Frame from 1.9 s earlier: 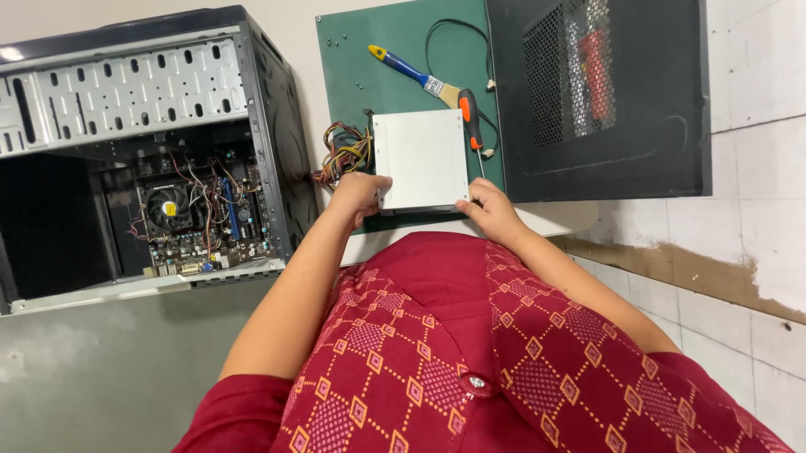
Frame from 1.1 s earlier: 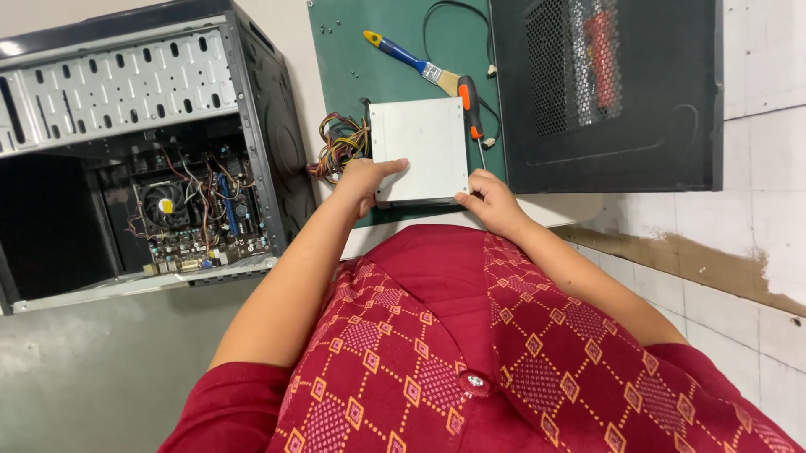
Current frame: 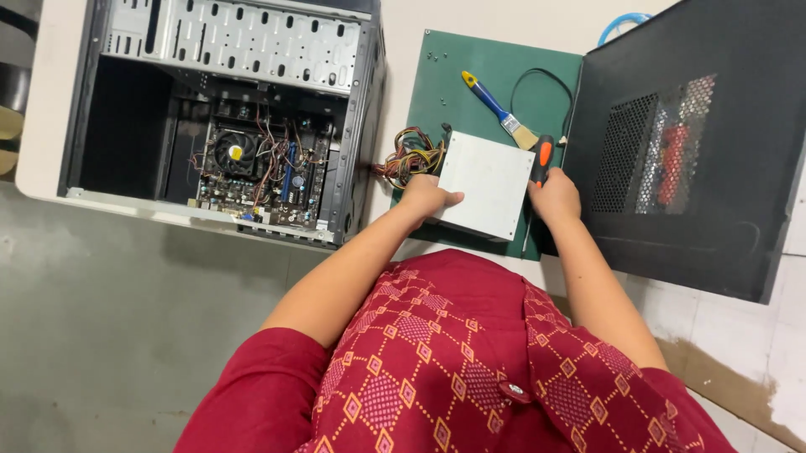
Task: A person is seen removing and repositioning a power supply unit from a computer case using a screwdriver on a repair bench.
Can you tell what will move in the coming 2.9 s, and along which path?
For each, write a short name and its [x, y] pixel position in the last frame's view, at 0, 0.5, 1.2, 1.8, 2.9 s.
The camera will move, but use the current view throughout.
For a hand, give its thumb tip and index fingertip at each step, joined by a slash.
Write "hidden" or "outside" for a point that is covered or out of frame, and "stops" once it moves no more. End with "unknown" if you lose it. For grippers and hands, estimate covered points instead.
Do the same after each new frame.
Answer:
orange and black screwdriver: [538, 182] [630, 143] [602, 150] [587, 159] [589, 146]
right hand: [526, 185]/[544, 179] [625, 138]/[644, 131] [595, 149]/[615, 141] [573, 173]/[572, 165] [594, 138]/[638, 145]

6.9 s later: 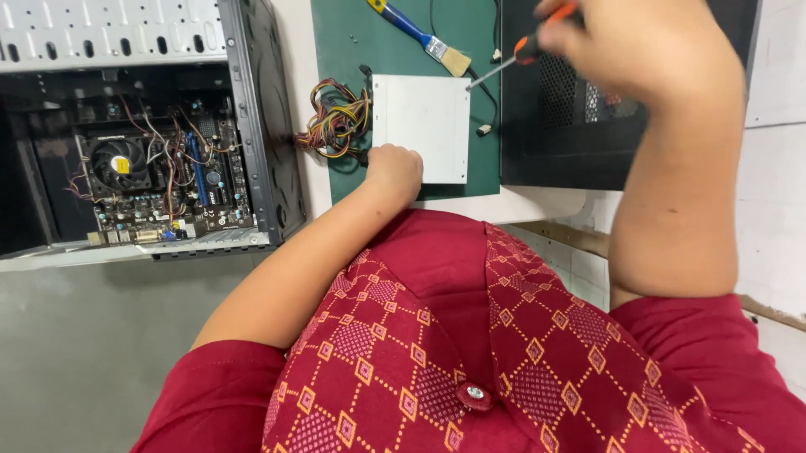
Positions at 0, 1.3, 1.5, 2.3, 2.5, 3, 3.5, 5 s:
orange and black screwdriver: [526, 49] [517, 58] [518, 55] outside outside outside outside outside
left hand: [403, 173]/[406, 167] [425, 187]/[407, 169] [453, 167]/[423, 146] [458, 146]/[447, 91] stops
right hand: [551, 34]/[548, 32] [538, 18]/[559, 28] [547, 1]/[575, 39] outside outside outside outside outside

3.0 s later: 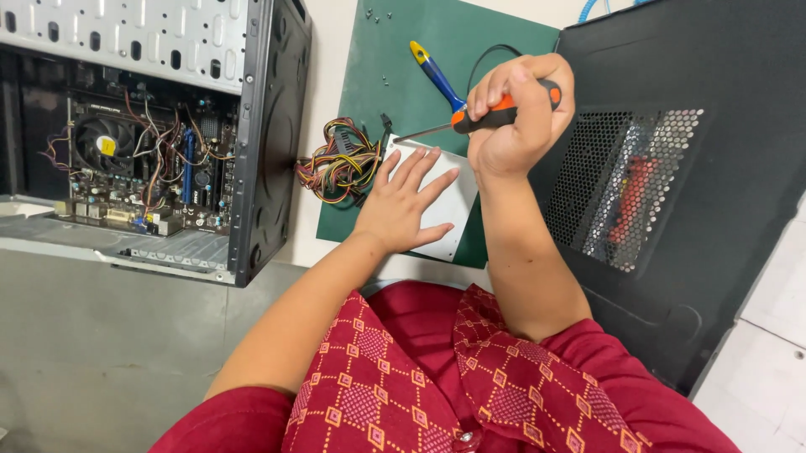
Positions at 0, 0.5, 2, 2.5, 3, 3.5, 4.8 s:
orange and black screwdriver: [462, 122] [465, 123] [441, 133] [448, 132] [459, 120] [466, 114] [452, 130]
right hand: [518, 72]/[508, 95] [523, 76]/[514, 92] [443, 95]/[473, 76] [470, 77]/[480, 92] [494, 60]/[504, 67] [502, 71]/[516, 39] [469, 108]/[489, 89]

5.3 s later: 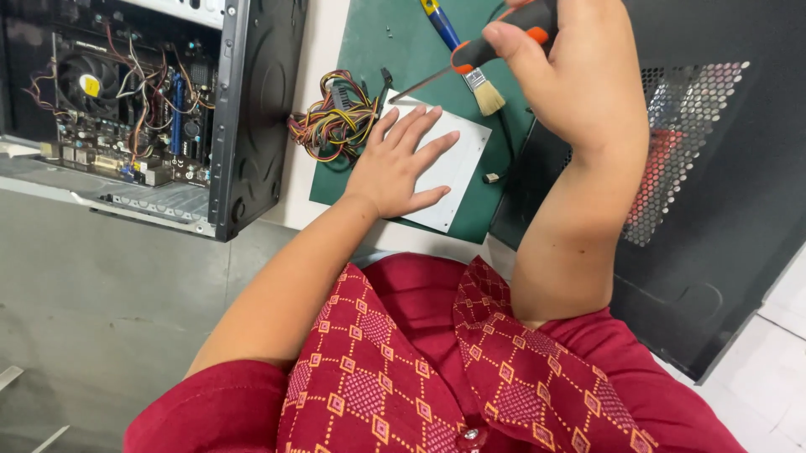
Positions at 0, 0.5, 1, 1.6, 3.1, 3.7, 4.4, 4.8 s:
orange and black screwdriver: [463, 58] [455, 65] [451, 87] [459, 119] [458, 146] [449, 145] [452, 143] [425, 141]
small metal screw: [390, 101] [392, 102] [372, 106] [368, 108] [371, 109] [365, 109] [367, 109] [345, 112]
right hand: [497, 24]/[519, 4] [480, 31]/outside [517, 103]/[506, 96] [497, 143]/[506, 113] [490, 182]/[498, 171] [501, 184]/[482, 185] [485, 173]/[507, 152] [463, 173]/[481, 124]

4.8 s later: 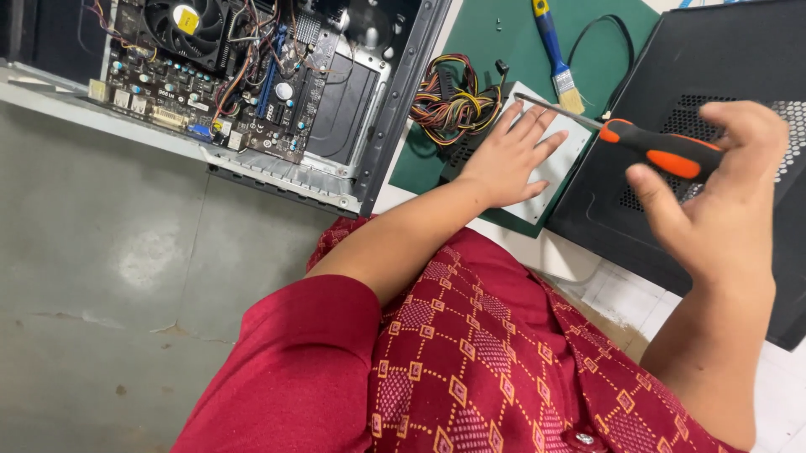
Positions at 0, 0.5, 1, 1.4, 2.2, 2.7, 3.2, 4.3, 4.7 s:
orange and black screwdriver: [613, 132] [609, 133] [607, 136] [621, 128] [625, 135] [619, 141] [620, 136] [616, 142] [607, 159]
left hand: [550, 186]/[565, 132] [549, 186]/[564, 132] [549, 185]/[564, 131] [551, 185]/[566, 132] [549, 184]/[565, 131] [548, 184]/[566, 131] [548, 184]/[565, 131] [540, 176]/[555, 139] [494, 119]/[496, 121]
right hand: [655, 165]/[700, 122] [663, 168]/[664, 163] [647, 161]/[671, 149] [654, 155]/[668, 159] [690, 143]/[712, 144] [656, 174]/[680, 167] [647, 166]/[679, 163] [648, 178]/[643, 162] [635, 202]/[633, 189]

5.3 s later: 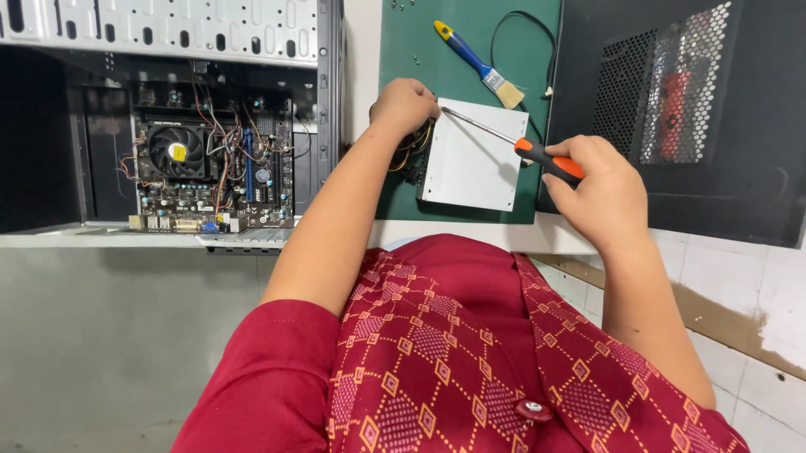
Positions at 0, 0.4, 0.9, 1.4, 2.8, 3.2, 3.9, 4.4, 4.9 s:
silver power supply unit with colored cables: [475, 155] [475, 155] [475, 155] [475, 155] [475, 155] [475, 156] [476, 175] stops
orange and black screwdriver: [525, 148] [534, 157] [530, 154] [529, 154] [564, 161] [576, 168] [585, 173] [634, 180] [625, 176]
small metal screw: [442, 108] [457, 110] [450, 107] [450, 104] hidden [432, 55] stops
left hand: [432, 115]/[434, 108] [437, 107]/[437, 108] [436, 103]/[429, 103] [431, 90]/[427, 93] [442, 63]/[436, 57] [506, 158]/[498, 107] [526, 157]/[508, 133] [518, 153]/[508, 137] [516, 151]/[510, 138]
right hand: [555, 180]/[551, 156] [560, 185]/[560, 166] [553, 186]/[556, 165] [550, 187]/[554, 166] [561, 192]/[566, 182] [580, 201]/[588, 184] [594, 205]/[605, 187] [648, 195]/[669, 197] [643, 185]/[661, 187]

